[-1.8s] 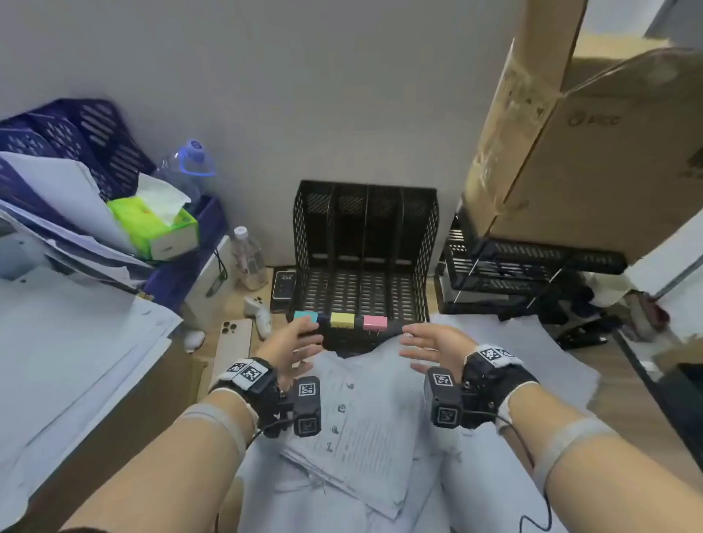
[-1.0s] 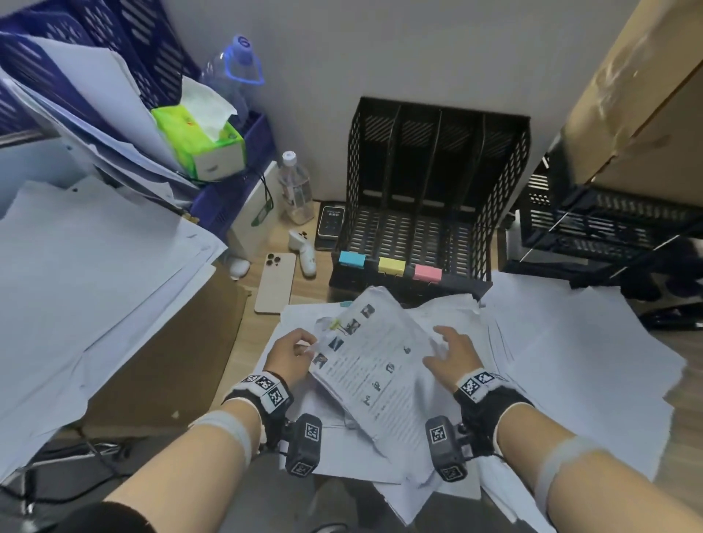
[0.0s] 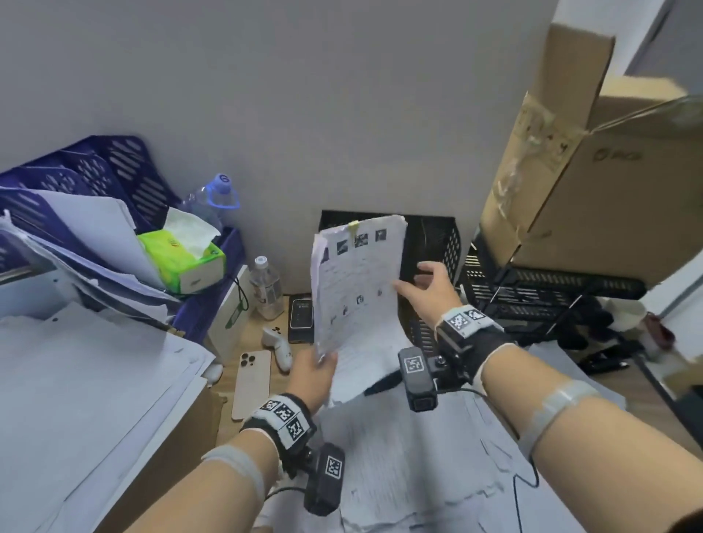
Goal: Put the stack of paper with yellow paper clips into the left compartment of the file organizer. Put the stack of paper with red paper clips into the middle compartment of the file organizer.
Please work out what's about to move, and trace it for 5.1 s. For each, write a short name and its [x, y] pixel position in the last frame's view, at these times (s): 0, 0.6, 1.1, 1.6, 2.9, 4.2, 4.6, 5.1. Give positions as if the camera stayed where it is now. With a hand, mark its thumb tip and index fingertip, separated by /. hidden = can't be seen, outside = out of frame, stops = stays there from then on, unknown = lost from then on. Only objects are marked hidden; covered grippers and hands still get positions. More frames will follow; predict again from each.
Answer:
yellow-clipped paper stack with pictures: [358, 308] [378, 236] [362, 301] [370, 297] [370, 297] [370, 297] [365, 275] [373, 277]
red-clipped paper stack: [412, 456] [412, 456] [412, 456] [389, 453] [389, 445] [440, 247] [437, 264] [406, 272]
left hand: [337, 353]/[339, 352] [371, 313]/[353, 281] [331, 347]/[335, 347] [338, 458]/[334, 467] [344, 406]/[343, 394] [429, 325]/[413, 297] [381, 327]/[375, 302] [363, 293]/[365, 287]
right hand: [391, 280]/[414, 266] [409, 225]/[380, 199] [363, 282]/[360, 281] [380, 447]/[380, 451] [429, 410]/[421, 413] [454, 251]/[449, 243] [451, 253]/[449, 246] [412, 277]/[407, 283]

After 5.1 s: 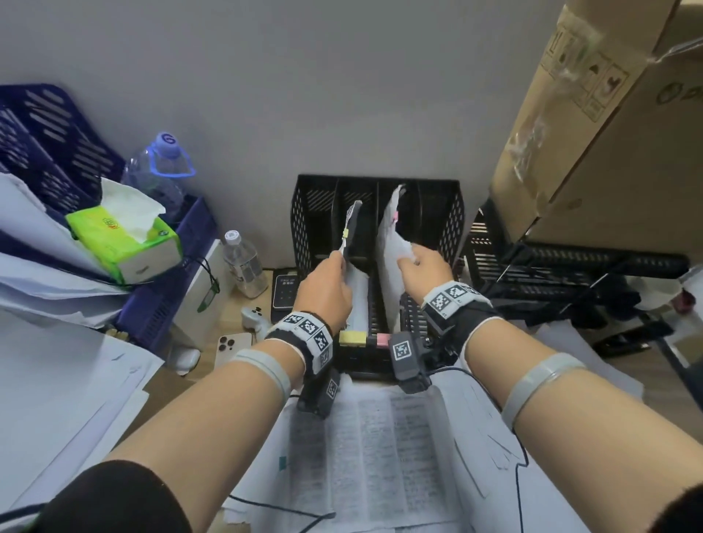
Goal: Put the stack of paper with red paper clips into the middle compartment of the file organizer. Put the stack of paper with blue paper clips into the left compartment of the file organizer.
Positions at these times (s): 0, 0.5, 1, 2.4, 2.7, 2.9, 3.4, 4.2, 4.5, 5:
yellow-clipped paper stack with pictures: [353, 264] [331, 286] stops
red-clipped paper stack: [392, 258] [386, 287] stops
blue-clipped paper stack with dense print: [368, 456] [368, 456] [340, 465] [328, 453] [276, 344] [255, 289] [294, 221] [305, 281] stops
blue-clipped paper stack with title page: hidden hidden hidden hidden [306, 501] [306, 501] [306, 501] [319, 497] [327, 508] [336, 486]
left hand: [344, 279]/[346, 272] [308, 355]/[307, 364] [287, 483]/[277, 479] [292, 413]/[289, 394] [284, 377]/[290, 372] [255, 320]/[267, 310] [294, 294]/[281, 256] [287, 434]/[271, 424] [296, 450]/[298, 449] [313, 421]/[311, 392]
right hand: [402, 261]/[396, 267] [368, 389]/[367, 394] [346, 458]/[345, 447] [394, 401]/[390, 403] [347, 304]/[347, 294] [280, 225]/[295, 232] [336, 215]/[303, 194] [353, 407]/[357, 413] [361, 450]/[372, 434] [372, 396]/[366, 389]

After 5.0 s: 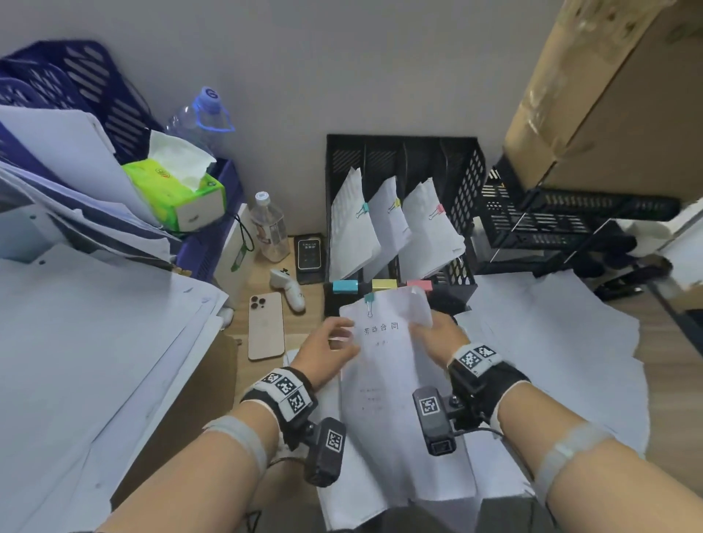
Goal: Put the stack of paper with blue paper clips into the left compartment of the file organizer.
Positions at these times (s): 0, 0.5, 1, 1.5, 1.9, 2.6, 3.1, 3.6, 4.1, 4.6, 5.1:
blue-clipped paper stack with dense print: [351, 229] [351, 229] [351, 229] [351, 229] [351, 229] [328, 183] [331, 197] [345, 227] stops
blue-clipped paper stack with title page: [398, 390] [397, 398] [371, 377] [422, 237] [436, 173] [359, 180] [344, 207] [358, 230] stops
blue-clipped paper stack with text blocks: hidden hidden hidden hidden [363, 377] [363, 377] [363, 377] [348, 407] [351, 409] [392, 383] [387, 392]
left hand: [362, 349]/[355, 328] [354, 368]/[358, 362] [353, 384]/[349, 374] [390, 281]/[406, 244] [383, 260]/[383, 216] [327, 221]/[326, 209] [334, 234]/[334, 215] [311, 377]/[282, 369] [319, 362]/[320, 348] [299, 330]/[278, 326] [349, 334]/[375, 351]
right hand: [416, 323]/[407, 320] [440, 364]/[437, 360] [418, 337]/[414, 334] [372, 248]/[389, 253] [458, 164]/[442, 147] [356, 196]/[359, 198] [338, 261]/[346, 262] [386, 375]/[395, 364] [343, 375]/[364, 351] [391, 346]/[375, 329] [383, 351]/[377, 339]

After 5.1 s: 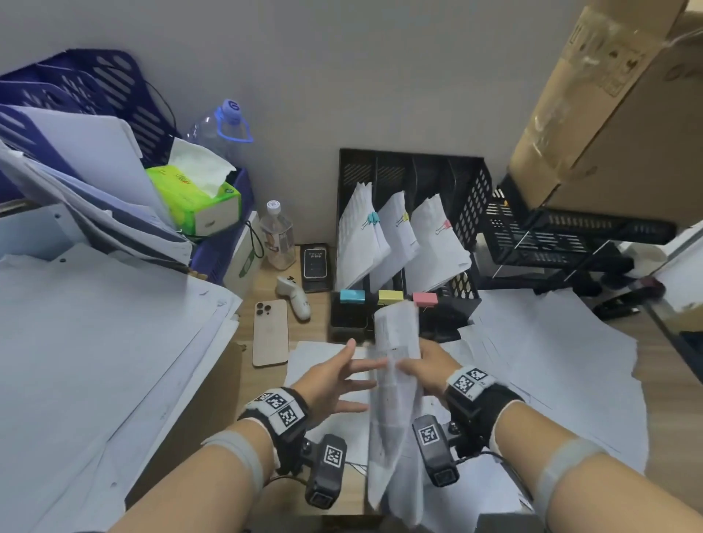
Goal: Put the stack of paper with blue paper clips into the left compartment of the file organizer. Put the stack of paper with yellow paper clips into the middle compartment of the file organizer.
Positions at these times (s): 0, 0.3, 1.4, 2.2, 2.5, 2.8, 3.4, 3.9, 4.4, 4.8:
blue-clipped paper stack with dense print: [355, 238] [355, 238] [355, 238] [340, 222] [337, 213] [340, 207] [352, 234] stops
blue-clipped paper stack with title page: [367, 242] [367, 242] [367, 242] [351, 228] [344, 217] [347, 208] [364, 240] stops
blue-clipped paper stack with text blocks: [395, 401] [394, 393] [443, 266] [395, 181] [366, 200] [355, 213] [374, 243] stops
yellow-clipped paper stack with text: [324, 368] [324, 368] [324, 368] [324, 368] [324, 368] [324, 368] [367, 381] [380, 377] [407, 395] [437, 395]
left hand: [358, 342]/[382, 361] [361, 377]/[363, 369] [419, 285]/[430, 268] [332, 240]/[333, 228] [336, 235]/[338, 225] [348, 251]/[348, 226] [383, 433]/[383, 395] [371, 408]/[384, 412] [359, 347]/[360, 352] [389, 397]/[392, 393]
right hand: [391, 360]/[385, 348] [428, 354]/[416, 342] [449, 263]/[440, 253] [410, 181]/[396, 170] [373, 211]/[372, 209] [360, 236]/[357, 252] [422, 416]/[428, 419] [417, 367]/[427, 351] [430, 373]/[421, 369] [461, 376]/[456, 378]

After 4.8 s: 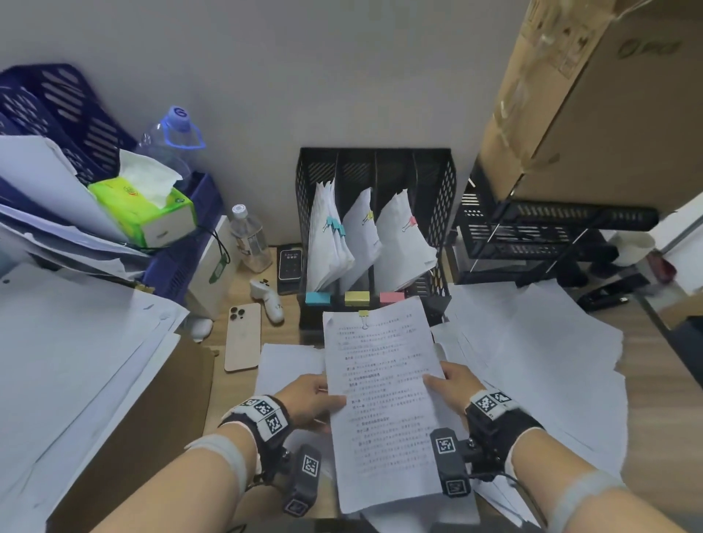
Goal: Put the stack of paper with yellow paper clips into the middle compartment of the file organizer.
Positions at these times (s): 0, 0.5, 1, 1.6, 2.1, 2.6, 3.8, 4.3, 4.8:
yellow-clipped paper stack with pictures: [361, 236] [361, 236] [361, 236] [346, 199] [341, 190] [357, 238] stops
yellow-clipped paper stack with text: [387, 401] [424, 294] [446, 226] [381, 215] [355, 212] [372, 243] stops
yellow-clipped paper stack with table: [291, 368] [291, 368] [291, 368] [291, 368] [291, 368] [291, 368] [377, 425] [393, 411] [428, 284]
left hand: [346, 402]/[352, 397] [376, 308]/[393, 307] [391, 281]/[396, 246] [335, 232]/[333, 222] [344, 226]/[339, 221] [375, 360]/[369, 349] [343, 397]/[342, 394] [361, 418]/[362, 412] [426, 336]/[424, 312]
right hand: [423, 378]/[417, 380] [400, 304]/[421, 261] [479, 219]/[467, 207] [398, 197]/[385, 184] [358, 227]/[356, 246] [405, 363]/[402, 367] [414, 377]/[406, 372] [435, 366]/[436, 356] [411, 301]/[410, 303]

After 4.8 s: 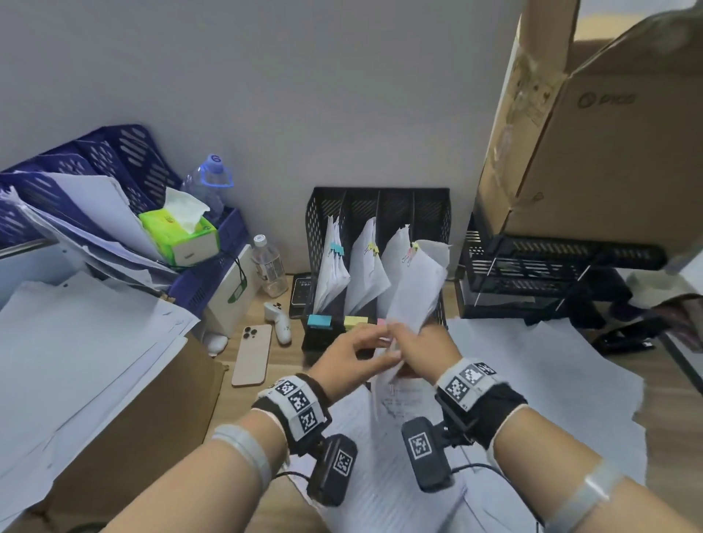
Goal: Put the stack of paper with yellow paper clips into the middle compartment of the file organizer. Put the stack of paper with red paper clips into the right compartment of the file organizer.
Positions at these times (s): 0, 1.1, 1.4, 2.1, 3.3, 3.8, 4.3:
yellow-clipped paper stack with pictures: [361, 269] [349, 227] [346, 222] [359, 257] stops
red-clipped paper stack: [394, 258] [394, 258] [394, 258] [394, 258] [394, 258] [394, 258] [383, 237]
yellow-clipped paper stack with text: [372, 273] [355, 236] [351, 225] [367, 268] stops
yellow-clipped paper stack with table: [412, 308] [380, 230] [366, 244] [374, 270] stops
red-clipped handwritten paper stack: [379, 473] [379, 473] [379, 473] [359, 450] [408, 374] [492, 293] [440, 261]
left hand: [399, 353]/[402, 332] [338, 254]/[339, 243] [340, 254]/[340, 244] [303, 424]/[266, 409] [387, 371]/[391, 375] [443, 299]/[445, 262] [399, 264]/[376, 255]
right hand: [388, 320]/[392, 324] [368, 216]/[373, 216] [368, 254]/[365, 267] [398, 428]/[404, 414] [446, 360]/[471, 341] [490, 298]/[487, 304] [443, 261]/[442, 263]

